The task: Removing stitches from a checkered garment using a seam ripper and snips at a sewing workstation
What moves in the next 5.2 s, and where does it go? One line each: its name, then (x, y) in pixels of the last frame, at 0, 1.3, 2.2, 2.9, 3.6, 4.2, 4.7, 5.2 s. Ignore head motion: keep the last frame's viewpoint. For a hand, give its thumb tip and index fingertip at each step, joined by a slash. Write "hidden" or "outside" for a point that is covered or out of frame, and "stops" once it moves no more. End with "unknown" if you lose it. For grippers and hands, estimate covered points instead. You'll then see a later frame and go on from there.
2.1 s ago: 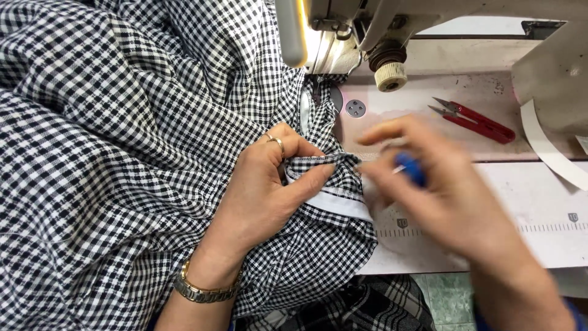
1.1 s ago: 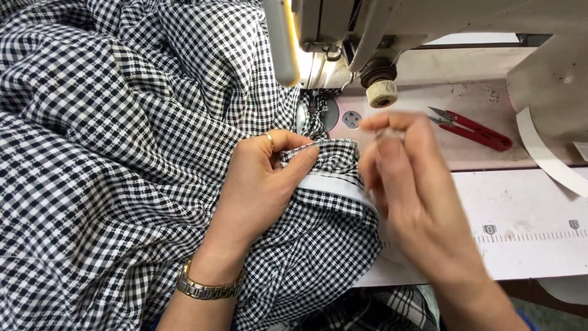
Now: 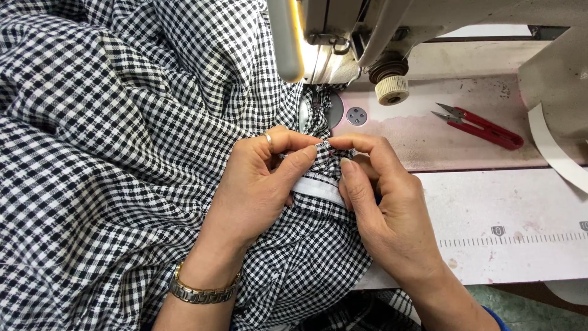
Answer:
blue-handled seam ripper: (364, 177) (376, 193) (374, 194) (367, 196) (365, 194) (360, 151) (364, 200) (362, 200)
left hand: (314, 149)/(327, 149) (316, 155)/(322, 157) (316, 157)/(325, 152) (315, 150)/(323, 159) (317, 154)/(323, 163) (302, 151)/(323, 161) (298, 156)/(307, 165) (299, 158)/(306, 168)
right hand: (345, 165)/(332, 144) (347, 168)/(332, 153) (343, 168)/(329, 153) (336, 169)/(325, 155) (333, 167)/(327, 157) (356, 148)/(341, 147) (331, 178)/(324, 165) (328, 179)/(321, 163)

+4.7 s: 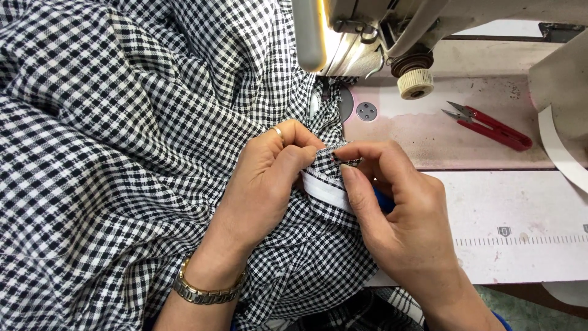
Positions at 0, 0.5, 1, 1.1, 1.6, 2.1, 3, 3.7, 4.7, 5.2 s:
blue-handled seam ripper: (379, 196) (377, 196) (374, 193) (373, 192) (389, 133) (391, 197) (389, 196) (388, 195) (384, 196) (378, 194)
left hand: (311, 149)/(320, 159) (312, 151)/(319, 162) (319, 150)/(317, 164) (320, 148)/(319, 163) (326, 150)/(330, 160) (325, 150)/(336, 150) (323, 150)/(335, 149) (328, 153)/(335, 155) stops
right hand: (345, 172)/(339, 159) (342, 173)/(336, 157) (342, 167)/(338, 154) (341, 166)/(340, 146) (385, 122)/(375, 128) (357, 169)/(345, 151) (352, 169)/(343, 151) (355, 164)/(341, 150) (348, 168)/(337, 152) (346, 167)/(341, 155)

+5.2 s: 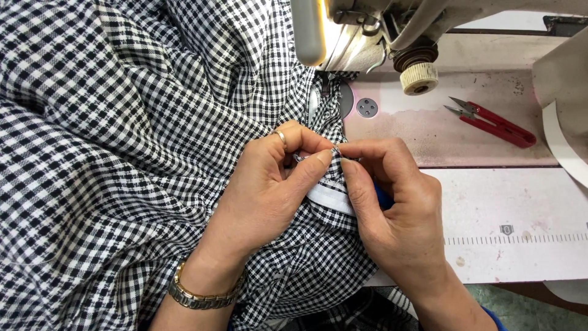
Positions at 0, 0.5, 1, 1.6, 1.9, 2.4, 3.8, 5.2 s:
blue-handled seam ripper: (380, 194) (387, 196) (394, 197) (387, 195) (385, 194) (382, 186) (378, 176) (383, 152)
black-and-white checkered garment: (177, 157) (175, 158) (176, 157) (178, 157) (177, 158) (174, 159) (164, 165) (163, 149)
left hand: (329, 153)/(335, 157) (333, 161)/(332, 161) (333, 159)/(332, 158) (332, 161)/(329, 160) (333, 160)/(328, 160) (335, 159)/(329, 164) (338, 174)/(339, 168) (331, 145)/(333, 141)
right hand: (347, 166)/(342, 153) (396, 141)/(380, 136) (356, 170)/(344, 154) (349, 173)/(339, 155) (347, 168)/(340, 152) (343, 155)/(337, 151) (352, 166)/(359, 168) (399, 124)/(370, 117)

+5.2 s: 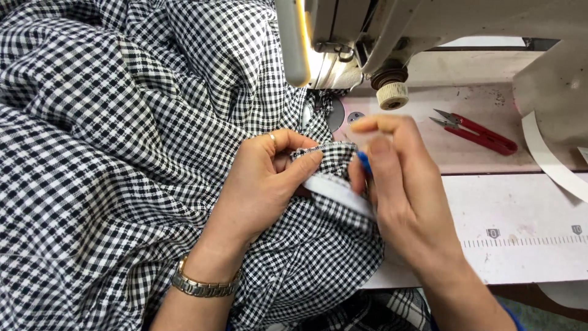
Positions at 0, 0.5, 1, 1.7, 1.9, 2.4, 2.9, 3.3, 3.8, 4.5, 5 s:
blue-handled seam ripper: (364, 162) (373, 193) (370, 192) (366, 191) (366, 192) (368, 195) (370, 197) (363, 195) stops
black-and-white checkered garment: (171, 163) (174, 162) (174, 164) (172, 166) (172, 166) (175, 168) (176, 168) (176, 169) stops
left hand: (321, 157)/(323, 153) (319, 157)/(325, 154) (319, 157)/(325, 155) (320, 158)/(323, 158) (319, 158)/(324, 157) (321, 163)/(320, 166) (310, 159)/(321, 160) (308, 156)/(321, 159) (310, 158)/(321, 160) stops
right hand: (375, 137)/(352, 132) (342, 167)/(329, 152) (339, 168)/(328, 152) (334, 164)/(321, 146) (335, 165)/(321, 144) (373, 138)/(350, 140) (336, 173)/(325, 162) (330, 173)/(327, 158) stops

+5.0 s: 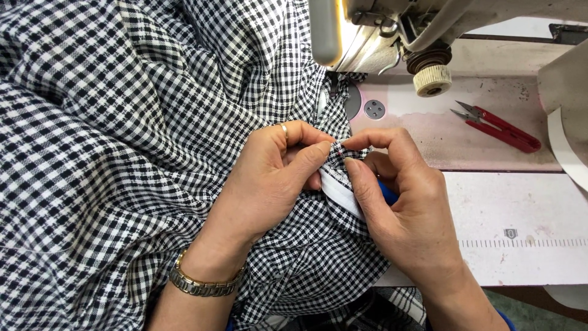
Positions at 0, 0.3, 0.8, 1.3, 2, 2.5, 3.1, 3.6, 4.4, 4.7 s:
blue-handled seam ripper: (386, 190) (386, 190) (385, 189) (377, 181) (395, 153) (366, 168) (397, 165) (396, 148) (390, 195) (388, 195)
black-and-white checkered garment: (182, 158) (181, 158) (182, 158) (183, 158) (175, 160) (172, 165) (172, 161) (177, 159) (183, 159) (183, 160)
left hand: (330, 148)/(337, 152) (330, 148)/(337, 150) (330, 148)/(337, 152) (342, 158)/(345, 157) (343, 164)/(342, 161) (344, 157)/(348, 138) (338, 153)/(341, 151) (330, 144)/(332, 160) stops
right hand: (348, 165)/(348, 150) (348, 164)/(348, 149) (347, 161)/(346, 149) (341, 146)/(334, 140) (346, 149)/(350, 151) (351, 165)/(348, 161) (357, 164)/(355, 152) (400, 138)/(371, 133) (357, 168)/(348, 155) (355, 167)/(347, 154)

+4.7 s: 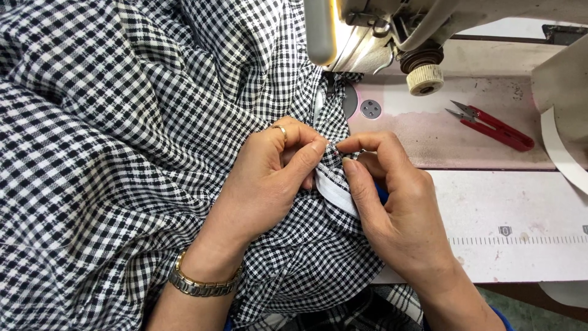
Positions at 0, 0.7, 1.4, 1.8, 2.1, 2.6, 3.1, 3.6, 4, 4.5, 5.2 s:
blue-handled seam ripper: (379, 191) (385, 190) (391, 189) (390, 189) (390, 189) (386, 188) (385, 189) (383, 189) (385, 148) (377, 164) (452, 142)
black-and-white checkered garment: (179, 158) (180, 158) (183, 157) (184, 158) (185, 158) (183, 159) (183, 159) (184, 159) (183, 159) (180, 160) (181, 145)
left hand: (324, 143)/(328, 157) (332, 157)/(330, 160) (331, 155)/(332, 153) (329, 155)/(330, 155) (329, 155)/(330, 155) (329, 153)/(332, 155) (328, 155)/(330, 154) (328, 155)/(331, 156) (330, 155)/(335, 157) (332, 157)/(334, 160) (331, 148)/(338, 147)
right hand: (347, 164)/(340, 152) (405, 142)/(396, 137) (352, 163)/(342, 151) (352, 164)/(342, 152) (352, 164)/(342, 151) (349, 161)/(340, 151) (348, 161)/(338, 152) (347, 159)/(339, 151) (393, 129)/(370, 134) (337, 153)/(344, 150) (412, 127)/(400, 136)

